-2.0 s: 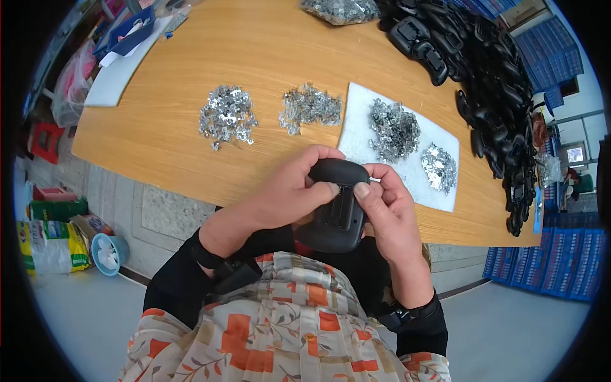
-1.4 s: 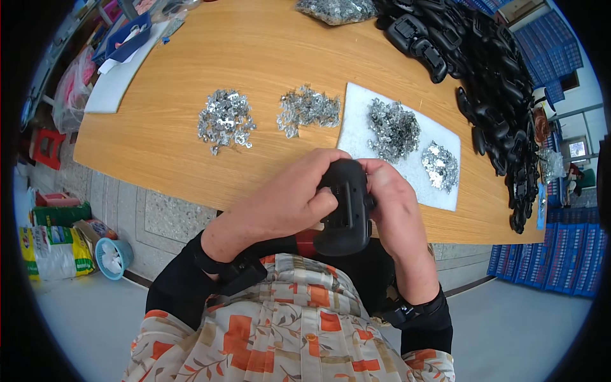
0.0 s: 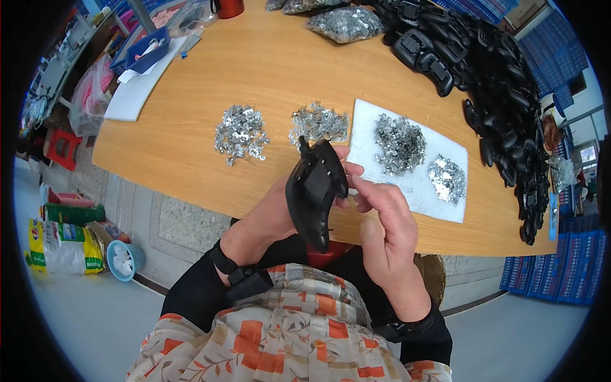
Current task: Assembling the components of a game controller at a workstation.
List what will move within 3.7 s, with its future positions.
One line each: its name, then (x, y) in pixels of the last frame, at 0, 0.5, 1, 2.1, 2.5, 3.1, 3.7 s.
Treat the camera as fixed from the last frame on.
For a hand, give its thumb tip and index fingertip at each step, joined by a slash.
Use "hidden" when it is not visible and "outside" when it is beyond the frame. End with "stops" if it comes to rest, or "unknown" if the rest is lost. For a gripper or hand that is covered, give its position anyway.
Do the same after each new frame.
black plastic controller back shell: (315, 193) (315, 204) (351, 182) (297, 214) (307, 210) (314, 219) (314, 216)
small metal battery contact: hidden hidden hidden (329, 146) (322, 194) (314, 186) hidden
left hand: (334, 191)/(344, 151) (327, 189)/(348, 154) (328, 180)/(339, 147) (290, 185)/(302, 173) (300, 175)/(309, 166) (312, 180)/(322, 173) (309, 175)/(321, 171)
right hand: (349, 219)/(357, 181) (343, 219)/(333, 186) (358, 221)/(370, 197) (331, 152)/(335, 151) (337, 197)/(340, 194) (327, 187)/(329, 182) (342, 214)/(316, 193)

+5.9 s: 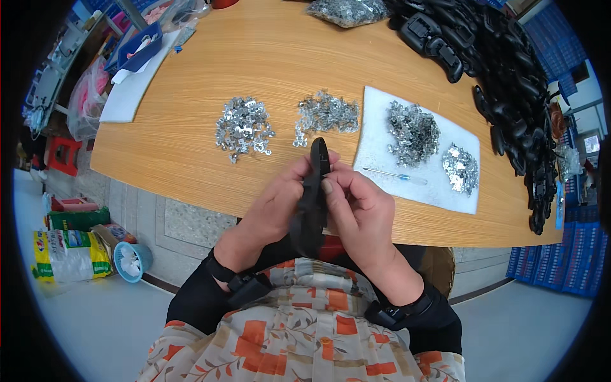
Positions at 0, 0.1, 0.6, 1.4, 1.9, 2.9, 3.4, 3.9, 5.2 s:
black plastic controller back shell: (313, 198) (314, 200) (309, 200) (359, 212) (282, 226) (301, 211) (307, 187) (301, 178) (325, 201)
small metal battery contact: hidden hidden hidden hidden (272, 146) (308, 160) (351, 160) (348, 161) (358, 197)
left hand: (307, 182)/(333, 160) (309, 184)/(337, 161) (313, 179)/(336, 159) (342, 209)/(346, 166) (277, 206)/(286, 195) (297, 167)/(305, 159) (299, 161)/(315, 159) (286, 152)/(303, 144) (319, 184)/(334, 164)
right hand: (325, 186)/(327, 185) (326, 188)/(329, 187) (327, 185)/(328, 183) (375, 228)/(368, 211) (284, 149)/(282, 141) (316, 162)/(322, 159) (352, 164)/(353, 164) (353, 164)/(354, 164) (367, 191)/(367, 194)

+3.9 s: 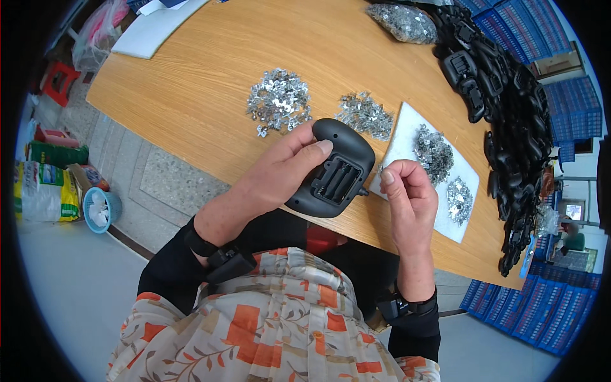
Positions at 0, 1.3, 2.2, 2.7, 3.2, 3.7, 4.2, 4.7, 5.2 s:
black plastic controller back shell: (333, 172) (352, 201) (349, 197) (352, 197) (367, 197) (363, 204) (346, 180) (337, 184) (376, 234)
small metal battery contact: (381, 169) (385, 205) hidden hidden hidden hidden hidden hidden hidden
left hand: (328, 143)/(342, 139) (354, 183)/(367, 168) (351, 179)/(360, 165) (349, 176)/(353, 160) (356, 182)/(367, 161) (356, 183)/(372, 156) (356, 195)/(366, 186) (347, 178)/(372, 189) (386, 225)/(404, 253)
right hand: (386, 174)/(385, 173) (395, 202)/(393, 205) (373, 181)/(380, 175) (382, 201)/(375, 168) (397, 183)/(393, 167) (388, 190)/(386, 171) (369, 177)/(371, 162) (376, 187)/(375, 179) (418, 224)/(405, 214)

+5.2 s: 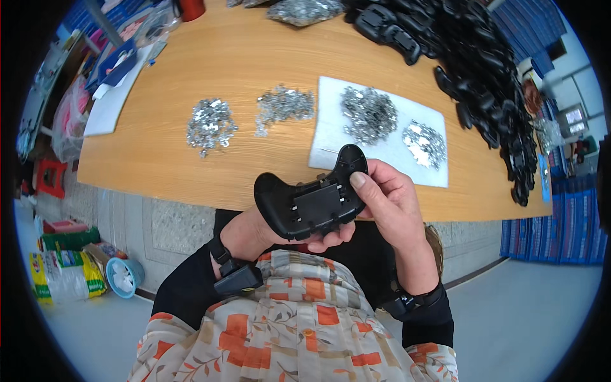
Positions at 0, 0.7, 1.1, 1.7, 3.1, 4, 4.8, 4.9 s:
black plastic controller back shell: (315, 202) (386, 235) (393, 234) hidden hidden hidden hidden hidden
black plastic controller back shell: (403, 43) (403, 43) (403, 43) (403, 43) (400, 46) (368, 111) (333, 186) (334, 188)
left hand: (315, 189)/(357, 213) (387, 237)/(389, 209) (383, 193)/(381, 193) (362, 73)/(353, 72) (396, 47)/(406, 44) (361, 113)/(374, 107) (334, 190)/(342, 159) (334, 192)/(339, 156)
right hand: (355, 177)/(343, 174) (410, 215)/(403, 213) (425, 215)/(416, 215) (456, 269)/(458, 268) (463, 246)/(460, 243) (424, 186)/(422, 176) (411, 156)/(413, 151) (410, 159)/(411, 154)

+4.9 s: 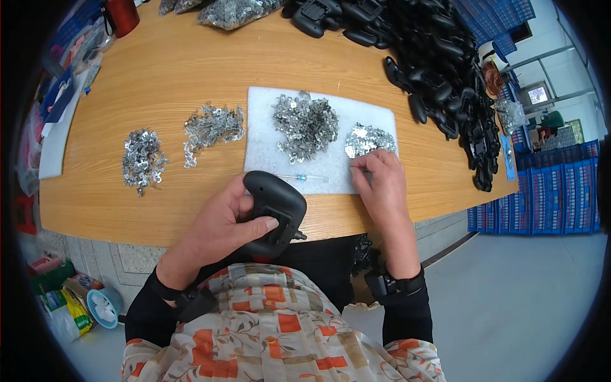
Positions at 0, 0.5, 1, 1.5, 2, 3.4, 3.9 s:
black plastic controller back shell: (273, 217) (272, 212) (299, 216) (291, 204) (287, 201) (285, 203) (285, 207)
small metal battery contact: hidden (353, 151) (326, 189) (308, 186) (300, 186) (302, 195) (305, 194)
left hand: (273, 222)/(277, 179) (269, 211)/(260, 154) (304, 197)/(313, 204) (297, 200)/(300, 204) (291, 197)/(292, 201) (296, 206)/(296, 206) (278, 203)/(292, 179)
right hand: (359, 167)/(360, 161) (359, 154)/(357, 146) (334, 188)/(333, 181) (320, 194)/(318, 182) (313, 182)/(316, 169) (309, 199)/(309, 197) (311, 197)/(314, 196)

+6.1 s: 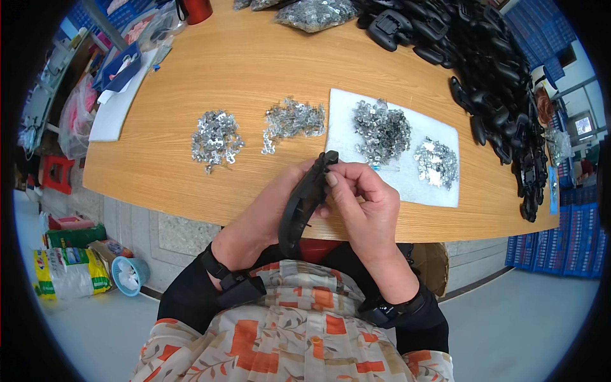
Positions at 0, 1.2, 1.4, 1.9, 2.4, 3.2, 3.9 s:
black plastic controller back shell: (305, 199) (297, 197) (292, 189) (351, 203) (275, 208) stops
left hand: (322, 175)/(335, 175) (330, 208)/(333, 185) (332, 203)/(334, 175) (332, 180)/(332, 153) (266, 186)/(263, 158) (266, 186)/(277, 177) (267, 191)/(269, 168)
right hand: (331, 179)/(326, 172) (326, 171)/(326, 177) (332, 172)/(327, 171) (368, 223)/(358, 202) (349, 185)/(348, 175) (301, 154)/(303, 149) (360, 175)/(360, 165)

